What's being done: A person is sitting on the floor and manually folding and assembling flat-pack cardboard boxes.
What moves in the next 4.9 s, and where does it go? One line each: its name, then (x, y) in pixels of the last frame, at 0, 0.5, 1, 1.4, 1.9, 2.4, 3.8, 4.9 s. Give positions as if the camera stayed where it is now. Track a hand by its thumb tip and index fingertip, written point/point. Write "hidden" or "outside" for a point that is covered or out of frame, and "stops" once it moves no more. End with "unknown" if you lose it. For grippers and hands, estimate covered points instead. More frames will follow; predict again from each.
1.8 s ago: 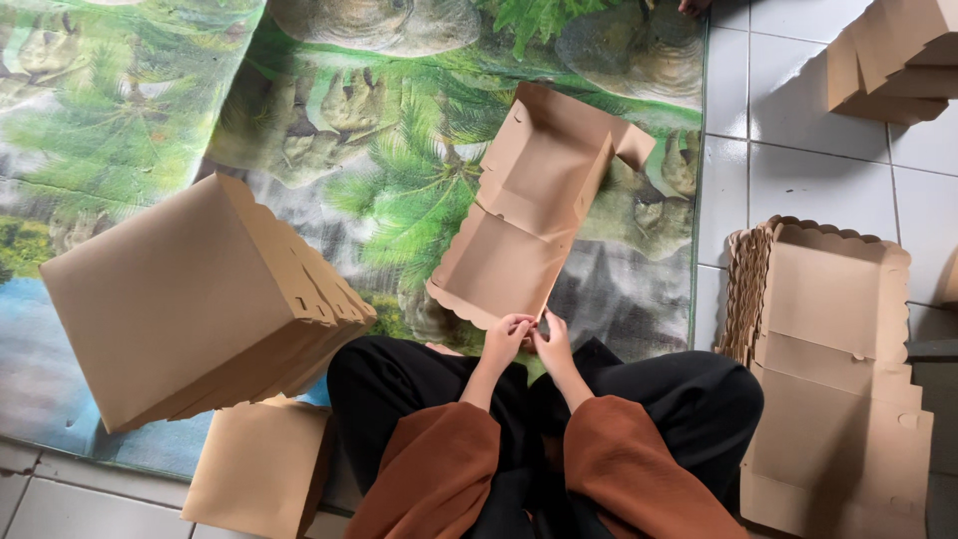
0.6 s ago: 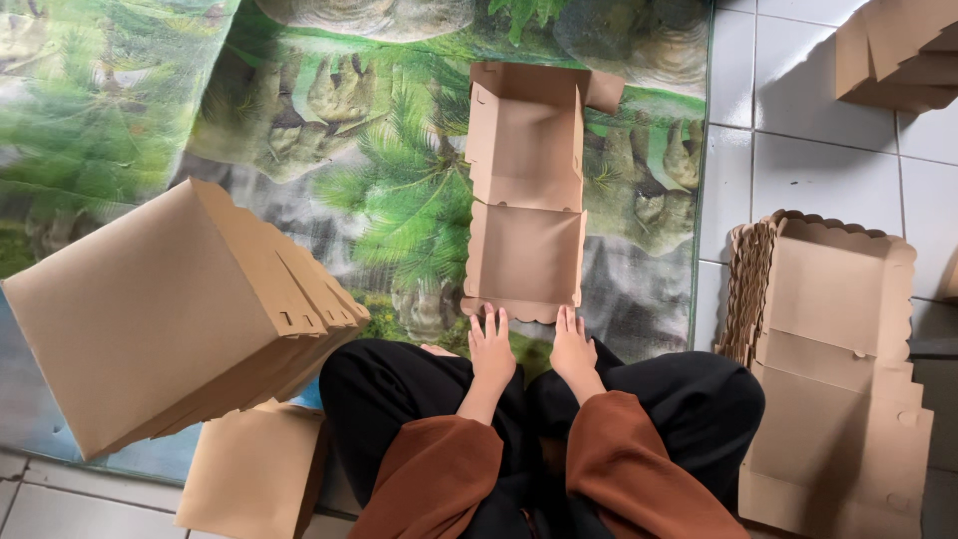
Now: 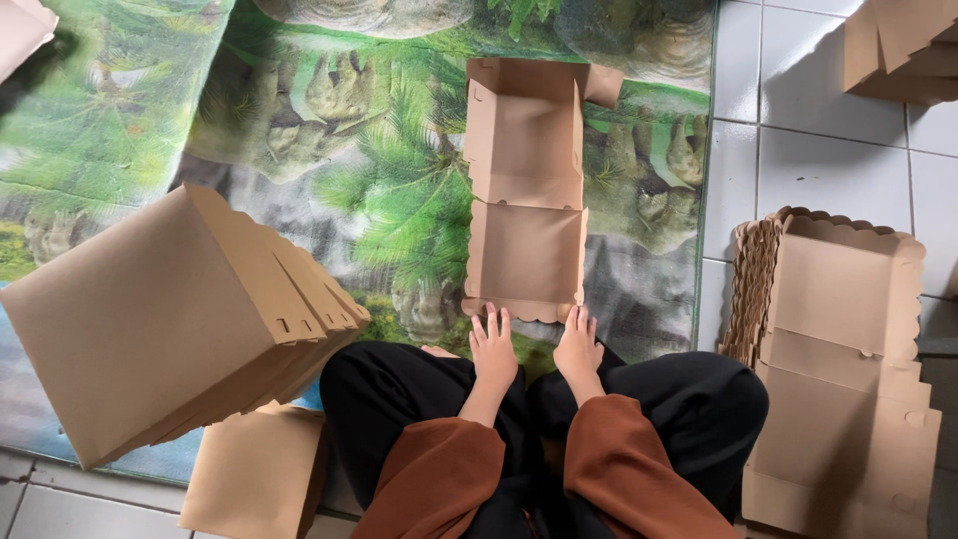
left hand: (499, 340)/(503, 309) (502, 340)/(506, 310) (502, 341)/(506, 310) (483, 325)/(468, 302) (483, 330)/(482, 310) (491, 328)/(489, 309) (517, 320)/(509, 318) (549, 341)/(552, 311)
right hand: (572, 345)/(575, 309) (573, 342)/(576, 311) (581, 346)/(580, 318) (581, 347)/(579, 320) (577, 348)/(578, 320) (576, 341)/(576, 319) (572, 318)/(567, 315) (553, 346)/(538, 307)

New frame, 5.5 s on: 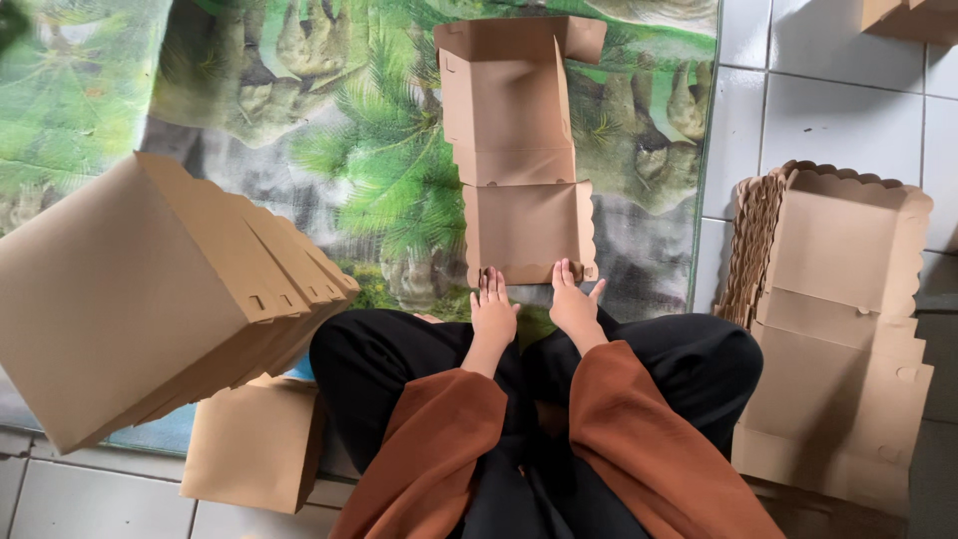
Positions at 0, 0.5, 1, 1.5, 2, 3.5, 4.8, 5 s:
brown cardboard box with scalloped lid: (518, 160) (515, 164) (522, 167) (503, 173) (491, 183) (473, 230) stops
left hand: (520, 304)/(500, 273) (488, 297)/(483, 280) (506, 306)/(495, 295) (529, 309)/(522, 313) (546, 324)/(548, 299) (512, 288)/(521, 261) (512, 301)/(523, 263) (508, 302)/(517, 264)
right hand: (566, 305)/(557, 264) (553, 301)/(542, 298) (526, 293)/(540, 290) (535, 289)/(548, 278) (593, 264)/(609, 230) (551, 300)/(526, 258) (581, 295)/(576, 256) (558, 302)/(536, 263)

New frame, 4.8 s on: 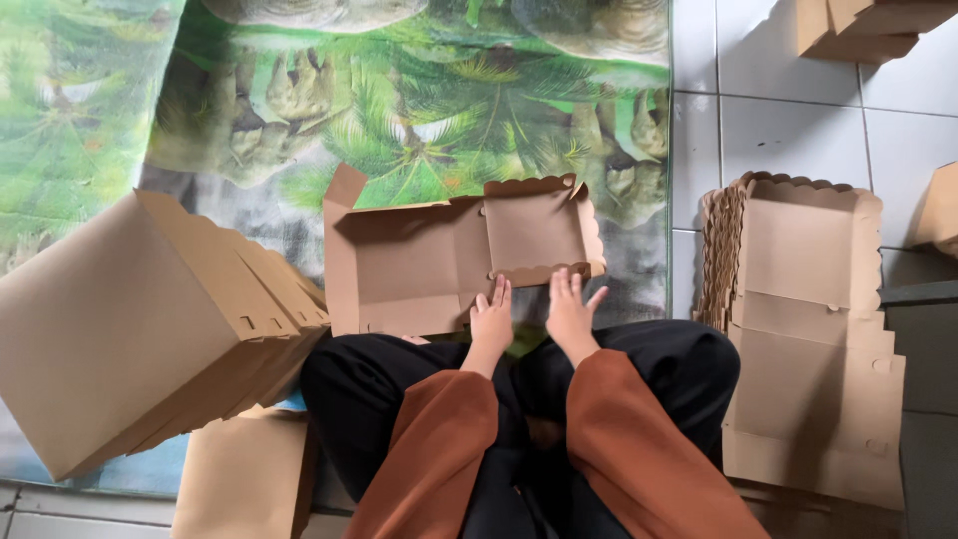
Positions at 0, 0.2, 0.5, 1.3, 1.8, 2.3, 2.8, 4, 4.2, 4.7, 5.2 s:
brown cardboard box with scalloped lid: (461, 252) (462, 250) (463, 251) (503, 255) (504, 257) (504, 256) (505, 254) (507, 253) (507, 254) (525, 236) (540, 227)
left hand: (498, 321)/(506, 283) (494, 323)/(501, 285) (477, 310)/(483, 293) (495, 309)/(498, 305) (498, 323)/(507, 299) (502, 318)/(508, 296) (502, 317)/(508, 295) (497, 326)/(507, 296) (497, 326)/(507, 295) (463, 319)/(468, 305) (465, 311)/(465, 307)
right hand: (562, 310)/(555, 273) (541, 318)/(518, 282) (544, 314)/(525, 277) (532, 326)/(516, 303) (534, 334)/(513, 296) (529, 328)/(515, 299) (527, 327)/(517, 298) (534, 328)/(519, 288) (534, 325)/(518, 286) (542, 302)/(542, 266) (575, 286)/(569, 263)

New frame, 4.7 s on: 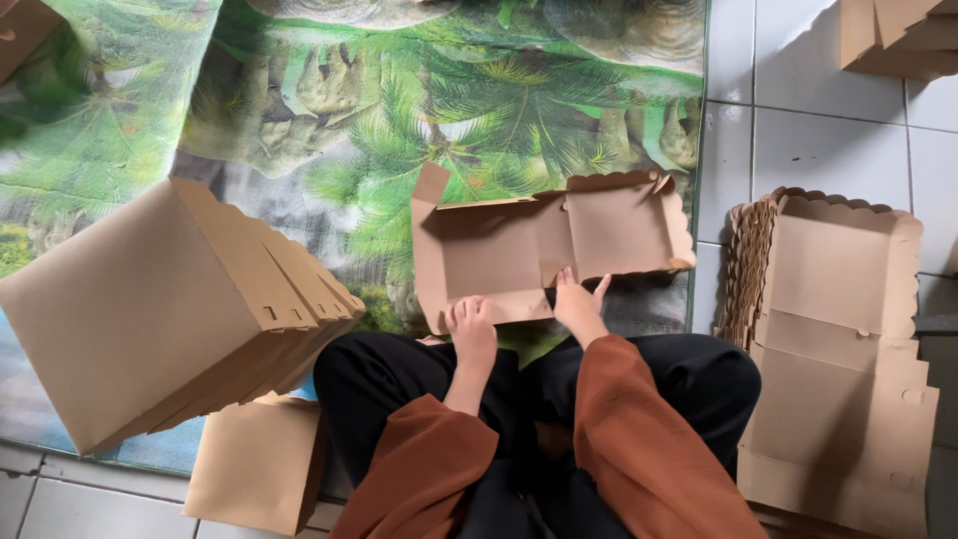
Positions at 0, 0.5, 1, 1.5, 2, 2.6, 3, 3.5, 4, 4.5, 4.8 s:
brown cardboard box with scalloped lid: (548, 243) (564, 234) (568, 228) (566, 226) (567, 230) (566, 229) (567, 235) (563, 237) (554, 223) (540, 205) (523, 212)
left hand: (481, 322)/(486, 308) (483, 313)/(482, 309) (483, 290)/(463, 275) (518, 309)/(529, 293) (521, 315)/(530, 288) (484, 328)/(491, 295) (486, 319)/(492, 292) (487, 307)/(481, 297) (531, 332)/(529, 328) (476, 296)/(482, 286) (464, 275)/(457, 269)
right hand: (560, 309)/(562, 273) (597, 296)/(591, 272) (559, 319)/(544, 280) (553, 312)/(540, 278) (545, 308)/(535, 285) (547, 321)/(534, 285) (550, 320)/(540, 288) (520, 322)/(530, 309) (525, 323)/(551, 289) (579, 297)/(584, 253) (591, 292)/(587, 254)

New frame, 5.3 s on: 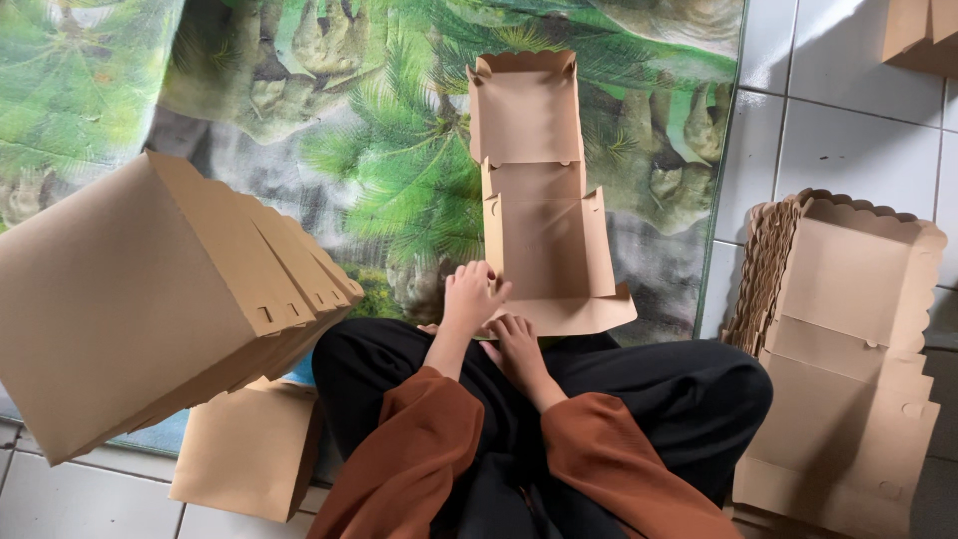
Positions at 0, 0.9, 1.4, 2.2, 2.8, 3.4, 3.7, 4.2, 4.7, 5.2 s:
left hand: (510, 288)/(491, 281) (459, 277)/(455, 273) (484, 285)/(484, 286) (491, 290)/(485, 293) (499, 290)/(488, 298) (511, 296)/(497, 300) (509, 296)/(495, 298) (508, 291)/(498, 294) stops
right hand: (483, 348)/(488, 328) (511, 326)/(505, 322) (523, 310)/(528, 305) (523, 309)/(526, 305) (520, 302)/(523, 302) (511, 292)/(515, 289) (510, 286)/(513, 285) (508, 285)/(509, 283) (514, 278)/(507, 273) (510, 280)/(510, 270)

